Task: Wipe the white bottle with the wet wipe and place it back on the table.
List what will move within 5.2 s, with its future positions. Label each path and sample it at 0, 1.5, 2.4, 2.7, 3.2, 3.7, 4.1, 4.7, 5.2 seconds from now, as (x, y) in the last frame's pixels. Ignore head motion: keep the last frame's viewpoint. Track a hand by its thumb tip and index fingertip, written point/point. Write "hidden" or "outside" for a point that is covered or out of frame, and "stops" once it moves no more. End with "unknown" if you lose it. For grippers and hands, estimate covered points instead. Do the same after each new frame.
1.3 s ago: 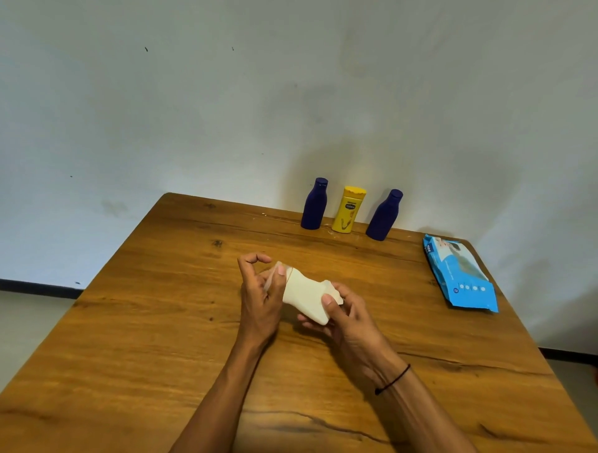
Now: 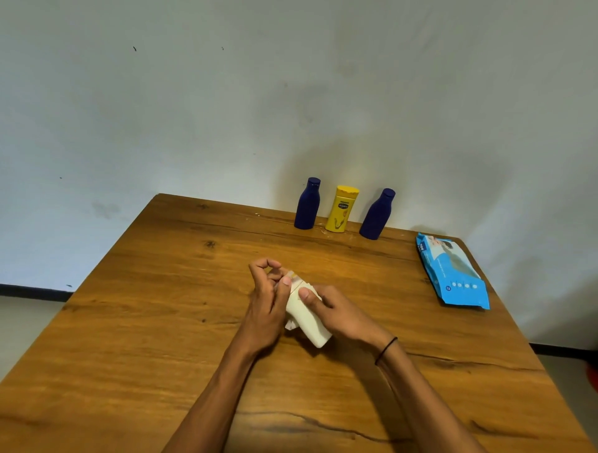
white bottle with orange-trimmed cap: (305, 311) (306, 309) (297, 301) (299, 303) (295, 297) (295, 290) (291, 288) (286, 296) (281, 290)
white wet wipe: (299, 297) (306, 303) (300, 308) (315, 306) (305, 316) (314, 300) (299, 299) (310, 298) (304, 293)
left hand: (289, 276)/(281, 264) (293, 274)/(282, 263) (283, 270)/(273, 261) (281, 268)/(269, 260) (275, 266)/(261, 260) (272, 263)/(276, 257) (281, 270)/(286, 259) (272, 264)/(275, 252) (263, 262)/(269, 253)
right hand: (298, 289)/(293, 303) (309, 294)/(313, 294) (300, 312)/(309, 285) (311, 300)/(303, 294) (293, 323)/(310, 282) (304, 298)/(306, 288) (302, 305)/(310, 275) (306, 296)/(302, 289) (278, 328)/(278, 285)

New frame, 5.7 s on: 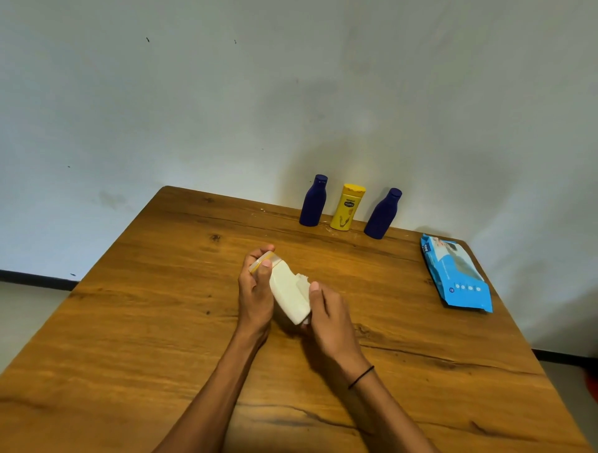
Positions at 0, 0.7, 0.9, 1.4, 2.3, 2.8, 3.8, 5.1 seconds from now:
white bottle with orange-trimmed cap: (285, 289) (284, 284) (286, 285) (281, 287) (282, 288) (279, 287) (284, 289) (307, 283)
white wet wipe: (303, 285) (299, 293) (296, 280) (280, 294) (295, 300) (301, 285) (293, 290) (323, 257)
left hand: (270, 258)/(271, 248) (271, 256)/(273, 249) (275, 256)/(275, 250) (275, 259)/(282, 251) (264, 256)/(264, 252) (255, 255)/(252, 253) (271, 257)/(283, 249) (321, 285)/(308, 261)
right hand: (314, 279)/(300, 294) (293, 306)/(307, 269) (304, 284)/(302, 285) (278, 306)/(291, 263) (293, 307)/(300, 270) (307, 285)/(291, 290) (297, 286)/(290, 288) (325, 257)/(313, 262)

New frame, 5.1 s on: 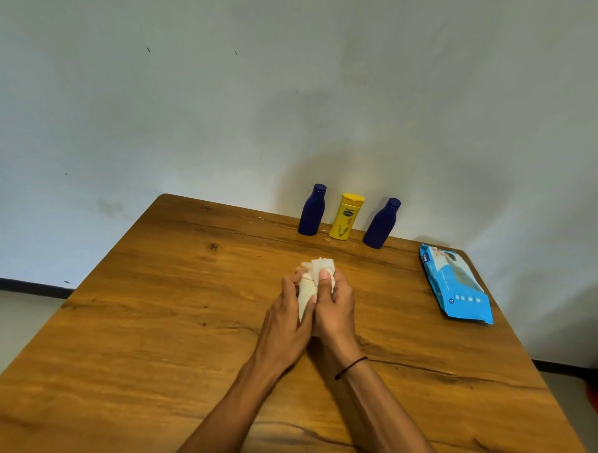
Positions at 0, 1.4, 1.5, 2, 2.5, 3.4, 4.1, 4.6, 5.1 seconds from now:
white bottle with orange-trimmed cap: (306, 294) (303, 284) (305, 284) (304, 283) (314, 287) (306, 279) (297, 293) (300, 302) (286, 288)
white wet wipe: (322, 268) (312, 267) (319, 256) (310, 283) (324, 272) (313, 298) (306, 293) (320, 281) (308, 289)
left hand: (320, 297)/(307, 272) (301, 279)/(307, 271) (308, 283)/(309, 268) (302, 281)/(302, 271) (309, 283)/(309, 259) (300, 283)/(299, 268) (286, 278)/(301, 273) (288, 275)/(295, 269) (271, 264)/(278, 261)
right hand: (325, 268)/(312, 273) (309, 266)/(298, 281) (318, 255)/(302, 278) (299, 283)/(295, 280) (314, 265)/(302, 280) (303, 294)/(303, 283) (306, 295)/(309, 286) (319, 276)/(307, 299) (299, 307)/(306, 266)

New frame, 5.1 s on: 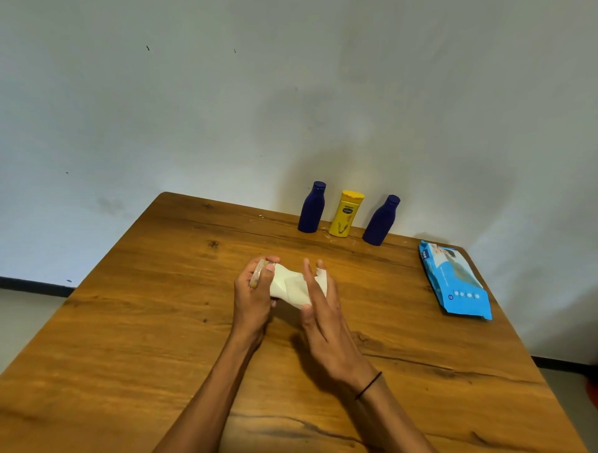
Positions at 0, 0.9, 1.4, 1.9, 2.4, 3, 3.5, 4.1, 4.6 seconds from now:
white bottle with orange-trimmed cap: (287, 285) (308, 289) (308, 280) (309, 288) (302, 287) (302, 289) (301, 288) (299, 289) (304, 299)
white wet wipe: (309, 285) (316, 281) (310, 282) (334, 265) (304, 254) (313, 256) (313, 254) (315, 259) (308, 266)
left hand: (272, 261)/(279, 258) (296, 266)/(296, 247) (293, 268)/(313, 267) (321, 279)/(315, 261) (317, 283)/(311, 261) (317, 284)/(309, 262) (315, 284)/(309, 263) (314, 285)/(312, 275) (324, 304)/(319, 279)
right hand: (300, 303)/(307, 262) (316, 285)/(295, 301) (307, 286)/(331, 263) (338, 258)/(341, 239) (316, 271)/(307, 251) (324, 273)/(319, 253) (316, 280)/(318, 255) (303, 311)/(316, 269) (299, 324)/(304, 276)

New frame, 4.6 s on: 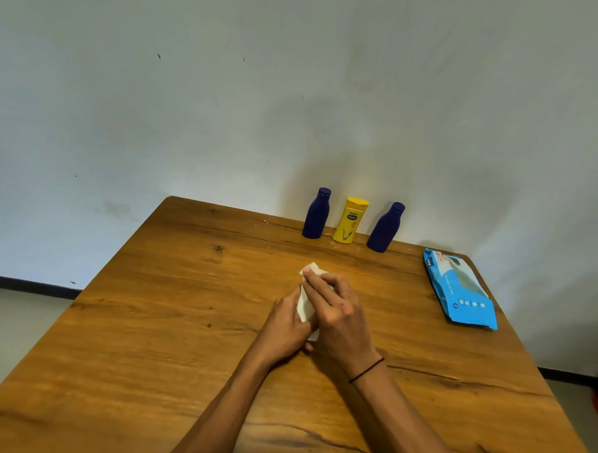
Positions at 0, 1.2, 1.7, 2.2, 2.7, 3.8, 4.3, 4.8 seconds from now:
white bottle with orange-trimmed cap: (307, 305) (305, 288) (303, 291) (297, 285) (297, 284) (310, 293) (281, 291) (295, 287)
white wet wipe: (311, 272) (290, 310) (299, 273) (285, 313) (293, 308) (318, 267) (278, 323) (290, 289)
left hand: (327, 310)/(322, 285) (261, 274)/(312, 279) (279, 272)/(313, 286) (281, 277)/(303, 286) (287, 278)/(305, 287) (304, 280)/(311, 276) (286, 274)/(294, 285) (290, 271)/(318, 283)
right hand: (302, 330)/(308, 281) (291, 335)/(289, 298) (302, 304)/(306, 269) (295, 336)/(290, 309) (297, 338)/(298, 305) (328, 289)/(324, 265) (293, 341)/(283, 319) (293, 320)/(294, 287)

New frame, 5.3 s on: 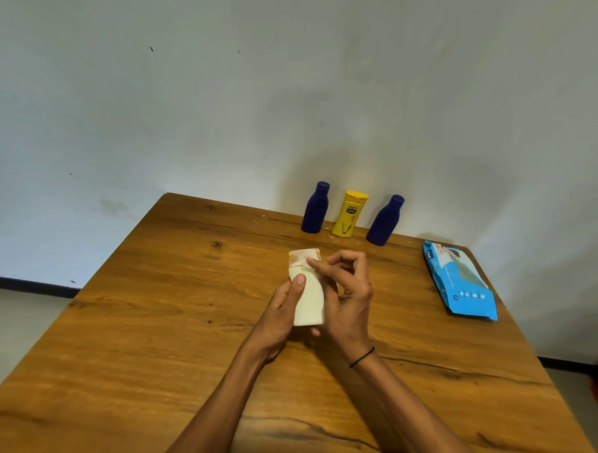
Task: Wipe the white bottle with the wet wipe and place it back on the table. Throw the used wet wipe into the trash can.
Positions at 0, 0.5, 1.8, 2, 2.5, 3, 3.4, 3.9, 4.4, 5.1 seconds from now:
white bottle with orange-trimmed cap: (306, 288) (299, 281) (288, 281) (282, 277) (288, 278) (305, 282) (320, 297) (287, 245) (283, 210) (280, 208)
white wet wipe: (309, 259) (308, 286) (305, 309) (302, 312) (301, 312) (315, 288) (334, 256) (316, 251) (301, 244) (298, 246)
left hand: (306, 274)/(316, 277) (289, 268)/(291, 255) (280, 268)/(298, 274) (273, 266)/(289, 266) (287, 273)/(292, 272) (307, 283)/(306, 274) (324, 294)/(323, 282) (289, 249)/(280, 225) (285, 214)/(277, 196) (267, 228)/(259, 204)
right hand: (317, 274)/(314, 257) (321, 293)/(313, 281) (313, 306)/(309, 300) (318, 306)/(310, 304) (305, 317)/(303, 304) (332, 290)/(329, 281) (346, 256)/(344, 251) (324, 252)/(322, 247) (309, 258)/(309, 238) (307, 259)/(305, 241)

